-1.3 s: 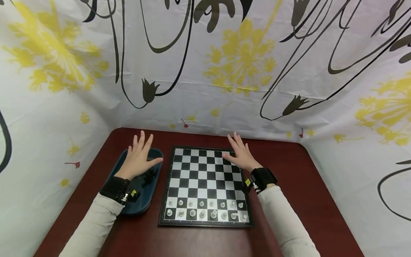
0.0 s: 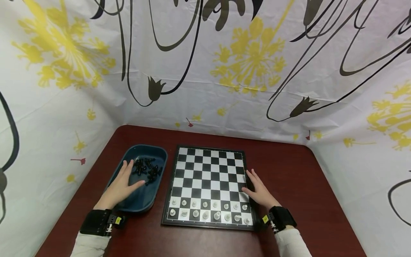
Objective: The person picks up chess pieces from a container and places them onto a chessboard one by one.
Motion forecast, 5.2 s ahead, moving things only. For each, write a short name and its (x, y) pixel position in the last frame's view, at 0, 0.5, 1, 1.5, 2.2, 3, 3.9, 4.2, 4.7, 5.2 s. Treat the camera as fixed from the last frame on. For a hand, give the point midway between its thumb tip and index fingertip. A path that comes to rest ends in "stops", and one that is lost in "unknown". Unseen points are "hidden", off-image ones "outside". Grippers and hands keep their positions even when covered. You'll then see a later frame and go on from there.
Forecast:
black chess rook: hidden hidden hidden hidden hidden (151, 172) hidden hidden hidden (183, 148)
left hand: (139, 171) (145, 175) (154, 177) (154, 176) (154, 175) (154, 173) (166, 151) (175, 146) (181, 145) (185, 148)
right hand: (247, 180) (249, 189) (251, 189) (252, 191) stops

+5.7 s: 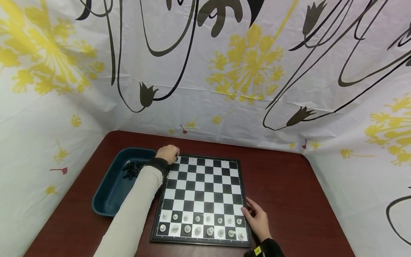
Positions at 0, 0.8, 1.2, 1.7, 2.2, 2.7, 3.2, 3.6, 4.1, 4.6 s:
left hand: (179, 157) (179, 158) (183, 151) (172, 146) (148, 146) (140, 154) (146, 167) (150, 169) (152, 172) (150, 174)

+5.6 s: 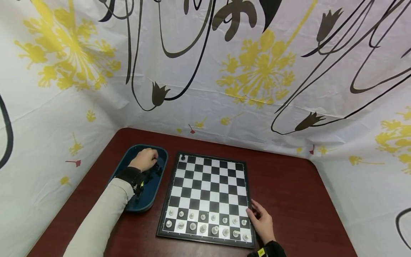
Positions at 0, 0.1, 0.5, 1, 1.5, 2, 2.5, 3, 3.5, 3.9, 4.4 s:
black chess king: (155, 158) (155, 157) (159, 148) (190, 147) (211, 161) (215, 161) stops
left hand: (158, 160) (158, 158) (163, 149) (194, 147) (214, 161) (219, 161) (220, 161) (221, 161) (220, 158) (214, 151) (193, 148)

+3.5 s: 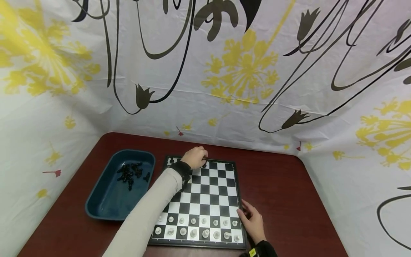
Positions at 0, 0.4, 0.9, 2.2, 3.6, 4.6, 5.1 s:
black chess queen: hidden hidden hidden hidden hidden (130, 163) (134, 153)
left hand: (208, 160) (202, 152) (180, 151) (134, 156) (140, 166) (136, 166) (140, 156)

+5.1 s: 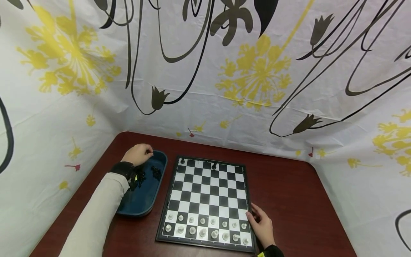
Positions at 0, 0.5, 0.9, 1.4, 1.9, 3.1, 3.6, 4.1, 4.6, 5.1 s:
black chess queen: (148, 151) (170, 147) (187, 149) (202, 153) (209, 160) (207, 164) stops
left hand: (154, 155) (176, 151) (192, 151) (205, 154) (212, 160) (210, 159) (187, 152) (160, 155) (155, 168) (156, 170)

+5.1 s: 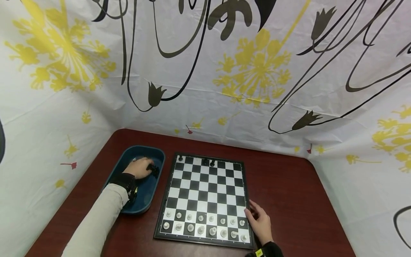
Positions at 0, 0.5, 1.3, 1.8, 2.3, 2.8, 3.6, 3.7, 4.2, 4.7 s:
black chess knight: hidden hidden (149, 165) (153, 153) (177, 150) (188, 153) (190, 158) stops
left hand: (154, 168) (152, 173) (151, 168) (156, 156) (179, 152) (191, 155) (192, 159) (192, 159) (192, 159) (190, 155)

